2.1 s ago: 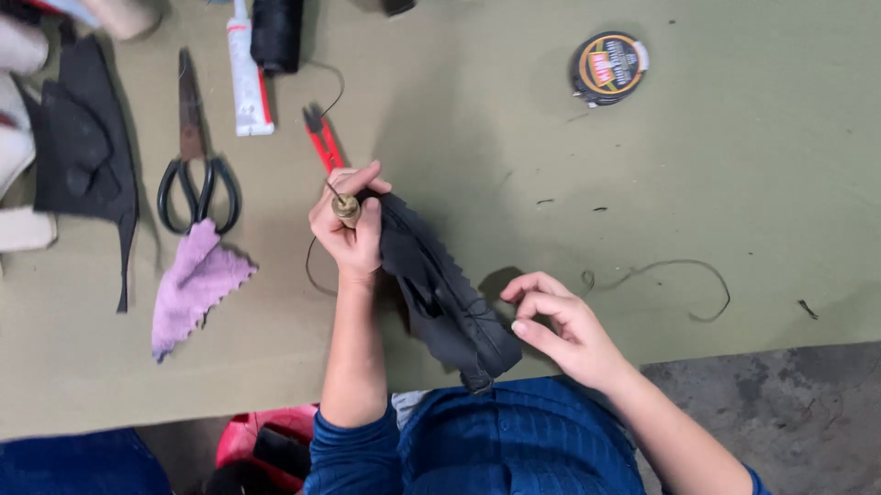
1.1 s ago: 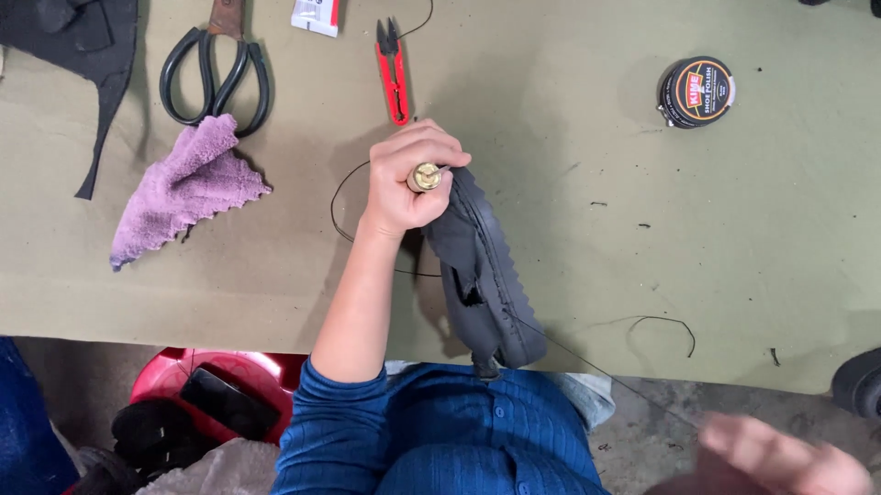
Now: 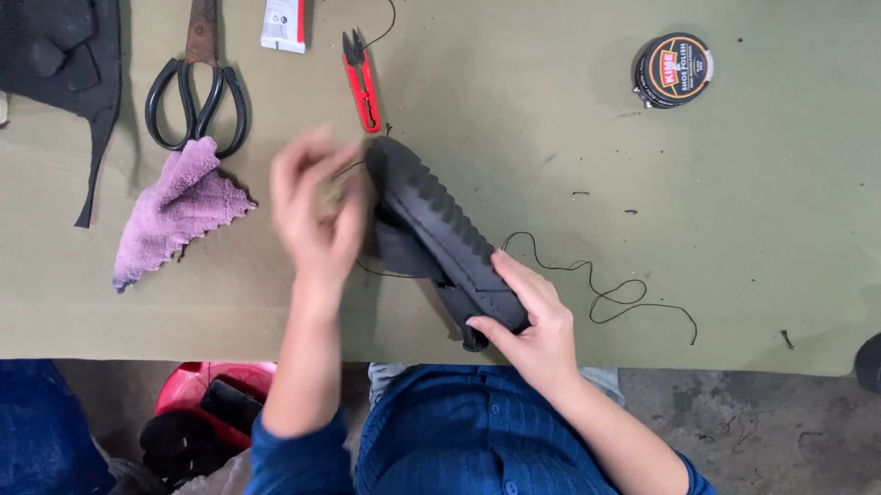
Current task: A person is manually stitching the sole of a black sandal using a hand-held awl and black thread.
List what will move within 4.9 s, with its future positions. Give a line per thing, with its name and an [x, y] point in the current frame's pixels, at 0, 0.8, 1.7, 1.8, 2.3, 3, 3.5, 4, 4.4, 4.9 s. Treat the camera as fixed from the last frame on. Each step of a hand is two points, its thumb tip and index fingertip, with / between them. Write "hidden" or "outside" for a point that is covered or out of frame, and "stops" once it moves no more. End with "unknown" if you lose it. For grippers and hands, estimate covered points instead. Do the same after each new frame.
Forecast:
wooden-handled stitching awl: [330, 195] [413, 317] [425, 165] [419, 167] [420, 156] [426, 329] [431, 325] [430, 324] [452, 321] [431, 317]
long black stitching thread: [599, 289] [587, 281] [587, 278] [584, 277] [589, 281] [593, 283] stops
left hand: [348, 174]/[352, 152] [421, 331]/[385, 329] [443, 176]/[408, 179] [440, 179]/[412, 178] [437, 168]/[417, 173] [428, 344]/[408, 340] [437, 341]/[409, 342] [437, 333]/[394, 327] [421, 337]/[415, 317] [444, 335]/[395, 322]
right hand: [469, 320]/[496, 256] [503, 303]/[511, 305] [530, 293]/[528, 306] [532, 289]/[529, 302] [512, 304]/[518, 296] [496, 298]/[508, 291] [497, 296]/[506, 289] [494, 297]/[501, 290] [499, 289]/[520, 278] [502, 290]/[520, 277]

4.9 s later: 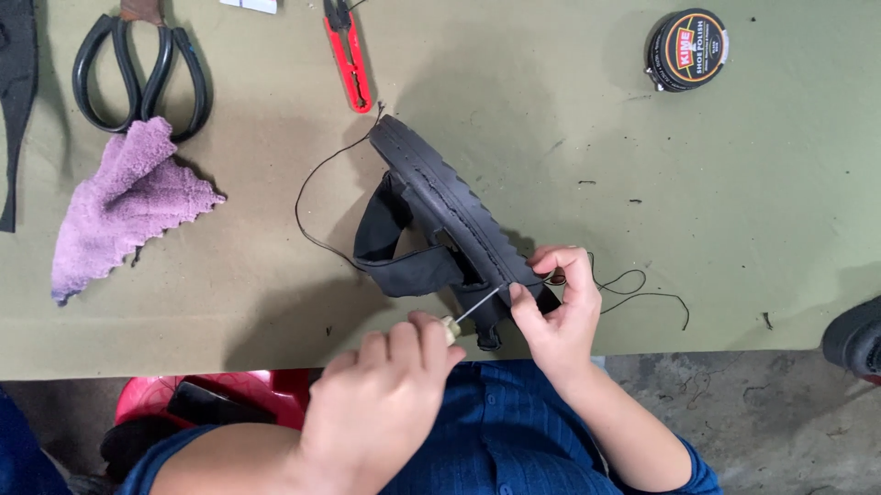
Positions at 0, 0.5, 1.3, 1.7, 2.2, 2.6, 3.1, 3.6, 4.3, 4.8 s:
black sandal: [446, 223] [442, 220] [443, 221] [442, 223] [450, 227] [461, 219] [467, 212] [468, 207] [462, 209] [459, 211]
wooden-handled stitching awl: [450, 326] [441, 327] [465, 327] [472, 335] [429, 341] [414, 295] [454, 291] [390, 375] [460, 320] [466, 317]
long black stitching thread: [613, 282] [610, 279] [613, 281] [613, 282] [621, 278] [621, 278] [621, 278] [457, 317] [461, 295] [468, 296]
left hand: [466, 345]/[410, 333] [450, 346]/[411, 351] [459, 344]/[457, 346] [466, 350]/[465, 363] [433, 361]/[399, 362] [405, 287]/[395, 293] [445, 282]/[452, 268] [436, 367]/[436, 364] [439, 298]/[472, 283] [440, 298]/[483, 282]
right hand: [519, 288]/[539, 275] [516, 283]/[536, 275] [518, 287]/[537, 274] [516, 288]/[534, 277] [522, 286]/[539, 273] [529, 271]/[534, 241] [541, 268]/[540, 232] [547, 263]/[542, 239] stops

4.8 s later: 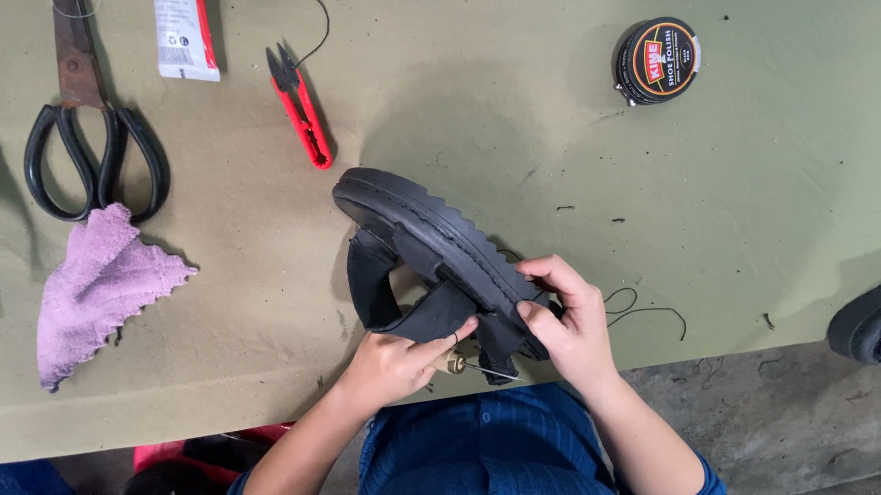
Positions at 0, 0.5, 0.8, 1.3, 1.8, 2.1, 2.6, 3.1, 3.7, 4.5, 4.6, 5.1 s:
black sandal: [434, 261] [430, 266] [420, 282] [417, 290] [416, 292] [418, 291] [418, 300] [418, 300] [412, 295] [412, 291] [416, 291] [417, 285]
wooden-handled stitching awl: [454, 362] [441, 365] [423, 371] [414, 393] [416, 393] [425, 401] [432, 392] [466, 416] [422, 405] [424, 405] [422, 402] [392, 384]
long black stitching thread: [456, 337] [438, 348] [602, 308] [600, 316] [596, 319] [597, 321] [608, 324] [607, 332] [599, 325] [600, 322] [600, 321] [596, 313]
left hand: [428, 341]/[468, 327] [443, 354]/[450, 336] [430, 389]/[416, 360] [420, 411]/[406, 374] [425, 410]/[410, 375] [438, 417]/[417, 378] [440, 413]/[425, 376] [439, 438]/[456, 403] [434, 424]/[417, 383] [433, 424]/[420, 383] [426, 419]/[418, 382] [390, 364]/[378, 377]
right hand: [526, 306]/[518, 280] [514, 331]/[508, 282] [491, 348]/[498, 305] [510, 345]/[515, 339] [509, 348]/[517, 351] [519, 349]/[518, 349] [527, 342]/[526, 343] [531, 343]/[511, 356] [511, 339]/[499, 346] [522, 337]/[501, 341] [522, 332]/[500, 336] [514, 336]/[492, 335]

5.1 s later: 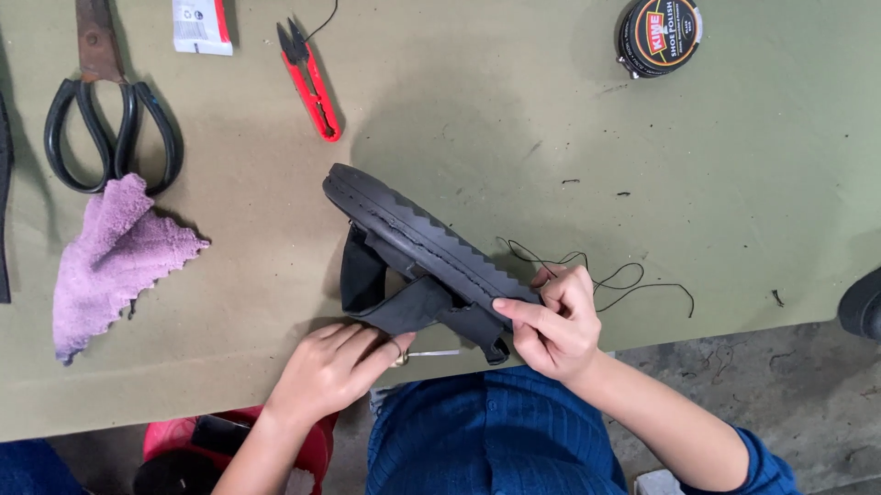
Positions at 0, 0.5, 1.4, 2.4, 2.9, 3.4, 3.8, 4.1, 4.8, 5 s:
black sandal: [427, 254] [430, 246] [434, 248] [445, 255] [456, 236] [443, 238] [433, 254] [425, 257] stops
wooden-handled stitching awl: [402, 355] [397, 333] [380, 333] [366, 338] [392, 352] [389, 333] [345, 349] [396, 376] [406, 314] [438, 284]
long black stitching thread: [604, 281] [606, 270] [617, 276] [621, 282] [630, 273] [620, 271] [614, 271] [602, 276] [599, 292] [600, 297]
left hand: [400, 336]/[388, 347] [392, 325]/[384, 328] [373, 327]/[364, 325] [367, 334]/[361, 321] [403, 329]/[392, 325] [352, 314]/[364, 329] [346, 348]/[347, 314] [408, 388]/[396, 342] [423, 318]/[402, 279] [443, 282]/[442, 247]
right hand: [523, 304]/[501, 303] [503, 305]/[514, 287] [507, 319]/[533, 295] [543, 300]/[557, 318] [557, 277]/[569, 300] [548, 285]/[561, 299] [494, 323]/[521, 274] [491, 320]/[506, 288] [513, 346]/[514, 335] [523, 367]/[509, 349]

